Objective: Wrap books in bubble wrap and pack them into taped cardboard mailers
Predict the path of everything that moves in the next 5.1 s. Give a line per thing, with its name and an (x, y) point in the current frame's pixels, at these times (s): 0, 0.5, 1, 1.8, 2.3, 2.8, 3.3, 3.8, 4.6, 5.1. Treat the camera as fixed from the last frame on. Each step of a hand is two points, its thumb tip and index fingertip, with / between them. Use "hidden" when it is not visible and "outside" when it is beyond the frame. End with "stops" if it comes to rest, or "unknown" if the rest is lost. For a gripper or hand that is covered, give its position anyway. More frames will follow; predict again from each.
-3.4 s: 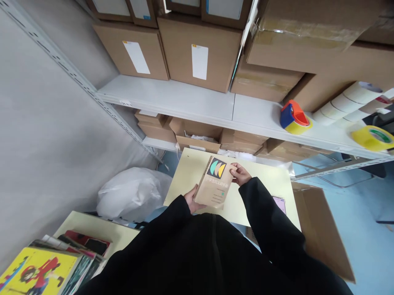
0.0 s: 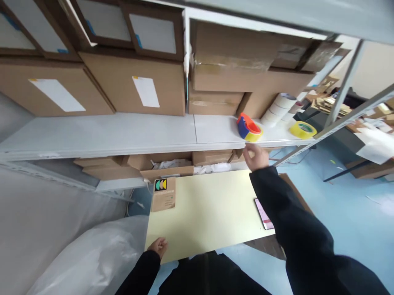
orange and blue tape dispenser: (249, 128) (247, 125) (243, 193) (239, 206) stops
left hand: (165, 243)/(165, 241) (163, 265)/(159, 268) unknown
right hand: (240, 153)/(240, 147) (243, 135)/(249, 132) (244, 208)/(245, 201) (239, 220)/(239, 210) (217, 223)/(213, 219) outside outside (93, 283)/(76, 284) outside (49, 285)/(48, 292)

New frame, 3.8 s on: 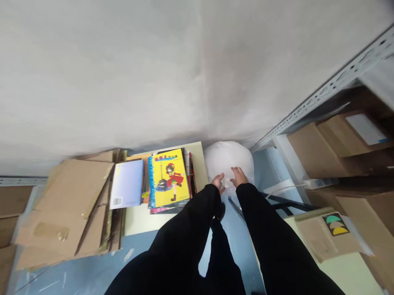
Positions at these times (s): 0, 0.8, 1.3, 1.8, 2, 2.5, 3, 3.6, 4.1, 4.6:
white bubble wrap sheet: hidden (225, 168) (229, 164) (228, 165) (238, 170) (323, 279) outside (293, 284) (283, 275) (284, 275)
left hand: (222, 173)/(220, 175) (230, 178)/(225, 172) (211, 159)/(217, 158) (205, 155)/(208, 153) (209, 155)/(203, 151) (280, 228)/(277, 209) (305, 255)/(307, 245) (281, 249)/(276, 240) (268, 238)/(268, 226) (274, 277)/(284, 262)
right hand: (231, 180)/(230, 169) (228, 165)/(225, 164) (248, 168)/(242, 168) (277, 181)/(270, 176) (298, 197)/(287, 193) outside outside outside outside outside

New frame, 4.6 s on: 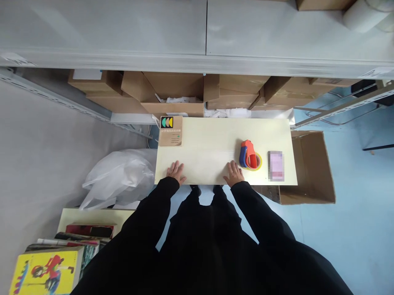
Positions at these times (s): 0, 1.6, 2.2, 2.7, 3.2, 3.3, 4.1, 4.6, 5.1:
tan book with colorful logo: (171, 131) (169, 131) (209, 135) (221, 162) (220, 160) (220, 159) (220, 159) (220, 159) (217, 159)
right hand: (225, 177)/(228, 163) (177, 138)/(177, 136) (217, 149)/(218, 144) (228, 174)/(230, 170) unknown

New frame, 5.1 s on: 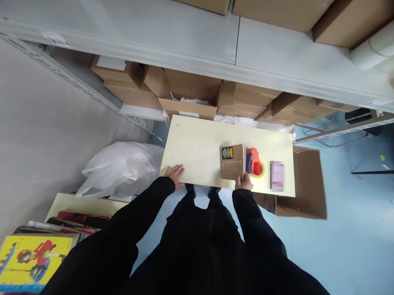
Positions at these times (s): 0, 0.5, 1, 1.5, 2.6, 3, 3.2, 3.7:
tan book with colorful logo: (224, 162) (220, 161) (208, 160) (209, 161) (209, 162) (224, 155) (219, 154) (205, 160)
white bubble wrap sheet: (201, 163) (202, 163) (203, 161) (204, 162) (207, 162) (221, 155) (217, 155) (205, 159)

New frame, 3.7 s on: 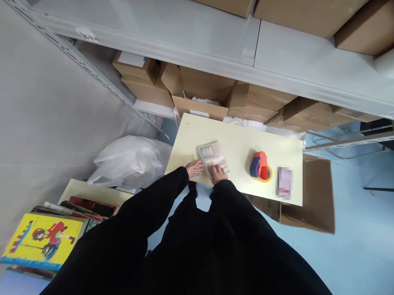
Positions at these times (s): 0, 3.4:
tan book with colorful logo: (213, 159) (192, 129)
white bubble wrap sheet: (213, 159) (191, 129)
left hand: (200, 161)/(202, 162) (174, 162)/(171, 158)
right hand: (213, 174)/(211, 168) (210, 145)/(209, 144)

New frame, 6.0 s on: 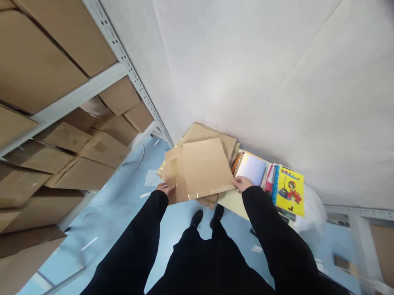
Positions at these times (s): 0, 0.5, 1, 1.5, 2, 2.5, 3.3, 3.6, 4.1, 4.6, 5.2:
brown cardboard mailer box: (198, 170) (209, 190) (286, 261) outside outside outside outside outside outside outside outside
left hand: (174, 186)/(169, 185) (175, 193)/(174, 184) (253, 230)/(250, 217) outside outside outside outside outside outside outside outside
right hand: (232, 182)/(234, 185) (248, 231)/(250, 230) outside unknown

